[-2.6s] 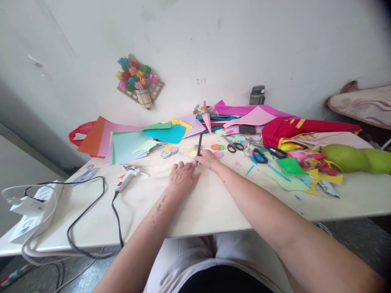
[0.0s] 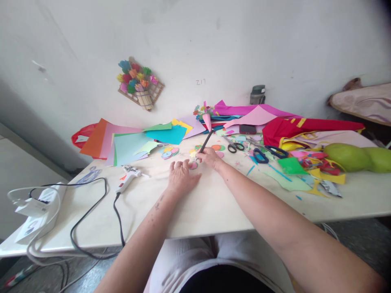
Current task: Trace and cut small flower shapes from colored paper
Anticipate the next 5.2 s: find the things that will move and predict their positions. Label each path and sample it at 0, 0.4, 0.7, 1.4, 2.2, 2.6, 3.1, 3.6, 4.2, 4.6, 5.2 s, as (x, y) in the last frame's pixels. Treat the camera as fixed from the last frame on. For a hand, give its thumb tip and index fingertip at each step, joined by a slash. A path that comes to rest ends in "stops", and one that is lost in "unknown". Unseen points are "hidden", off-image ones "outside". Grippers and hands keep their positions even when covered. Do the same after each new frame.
black pen: (205, 143) (201, 149) (200, 150) (199, 151) (200, 151) (200, 150) (200, 150) (201, 149) (202, 147) (200, 150) (198, 152)
left hand: (198, 175)/(192, 162) (191, 174)/(190, 163) (191, 174)/(189, 164) (191, 174)/(189, 164) (191, 174)/(190, 165) (192, 174)/(190, 166) (192, 174)/(190, 166) (192, 174)/(191, 166) (192, 175)/(190, 163) (191, 174)/(186, 158) (189, 174)/(184, 158)
right hand: (196, 156)/(196, 159) (193, 164)/(192, 164) (193, 166)/(192, 165) (191, 167)/(190, 166) (192, 166)/(192, 166) (193, 166)/(193, 166) (194, 165)/(193, 165) (196, 164)/(195, 165) (194, 161)/(194, 161) (190, 165)/(190, 164) (188, 166)/(189, 165)

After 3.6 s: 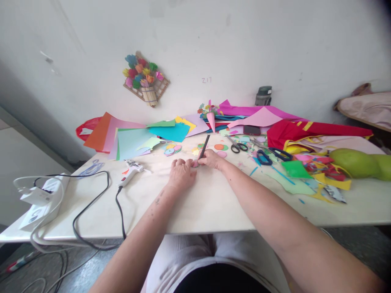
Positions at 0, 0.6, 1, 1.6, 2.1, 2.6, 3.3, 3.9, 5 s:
left hand: (194, 172)/(193, 164) (194, 172)/(192, 161) (193, 171)/(188, 156) stops

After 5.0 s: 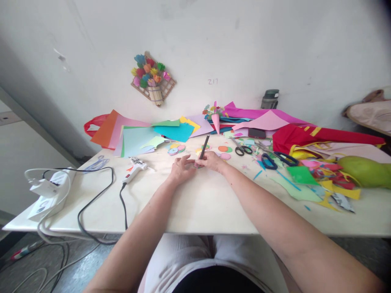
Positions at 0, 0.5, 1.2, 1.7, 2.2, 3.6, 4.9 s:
right hand: (196, 162)/(195, 164) (197, 162)/(197, 163) (195, 156)/(197, 158) (196, 154)/(197, 155) (194, 159)/(195, 162) (194, 159)/(195, 160) (195, 158)/(197, 159)

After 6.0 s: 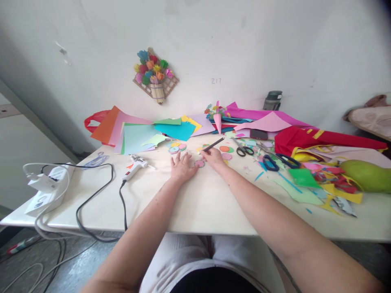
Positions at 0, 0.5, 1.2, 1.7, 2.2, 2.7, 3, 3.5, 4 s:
black pen: (213, 145) (215, 149) (219, 149) (220, 149) (224, 148) (224, 147) (226, 146) (217, 151) (235, 141)
small pink and green paper cutout: (200, 164) (200, 162) (205, 157) (205, 156) (206, 151) (206, 152) (206, 150) (204, 155) (190, 148)
left hand: (198, 164)/(192, 156) (203, 165)/(196, 163) (204, 153)/(200, 157) (202, 154)/(200, 157) (195, 154)/(193, 151) (198, 154)/(200, 152) (199, 154)/(200, 152) (201, 151)/(201, 154) (190, 146)/(188, 149)
right hand: (199, 151)/(200, 152) (206, 148)/(205, 148) (209, 153)/(207, 151) (209, 153)/(207, 150) (211, 147)/(210, 145) (210, 148)/(209, 146) (211, 145)/(210, 143) (206, 149)/(204, 148) (229, 135)/(227, 136)

